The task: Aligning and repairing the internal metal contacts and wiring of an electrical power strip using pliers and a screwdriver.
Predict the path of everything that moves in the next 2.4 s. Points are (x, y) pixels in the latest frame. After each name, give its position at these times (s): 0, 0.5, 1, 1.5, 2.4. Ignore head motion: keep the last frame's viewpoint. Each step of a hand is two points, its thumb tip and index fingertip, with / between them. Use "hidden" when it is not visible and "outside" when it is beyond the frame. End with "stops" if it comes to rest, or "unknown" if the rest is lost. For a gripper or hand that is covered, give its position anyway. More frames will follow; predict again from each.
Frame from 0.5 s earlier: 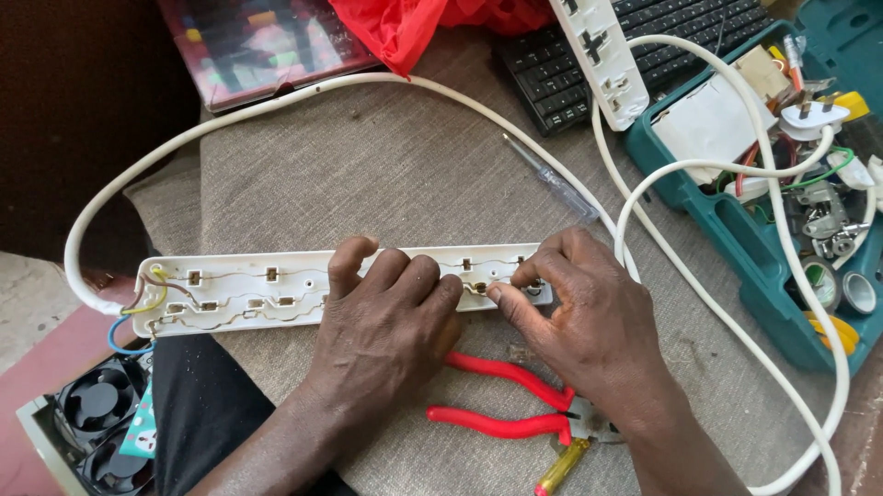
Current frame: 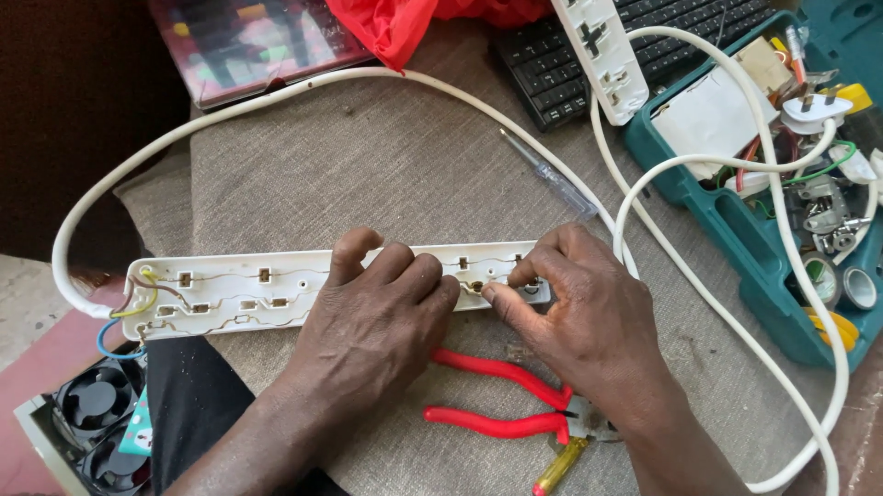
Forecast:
left hand: (437, 299)/(432, 311) (424, 325)/(436, 294) (433, 320)/(441, 302) (421, 323)/(437, 300) (439, 305)/(434, 310)
right hand: (494, 298)/(517, 288) (523, 292)/(516, 278) (530, 296)/(522, 286) (531, 297)/(521, 286) (523, 297)/(523, 284)

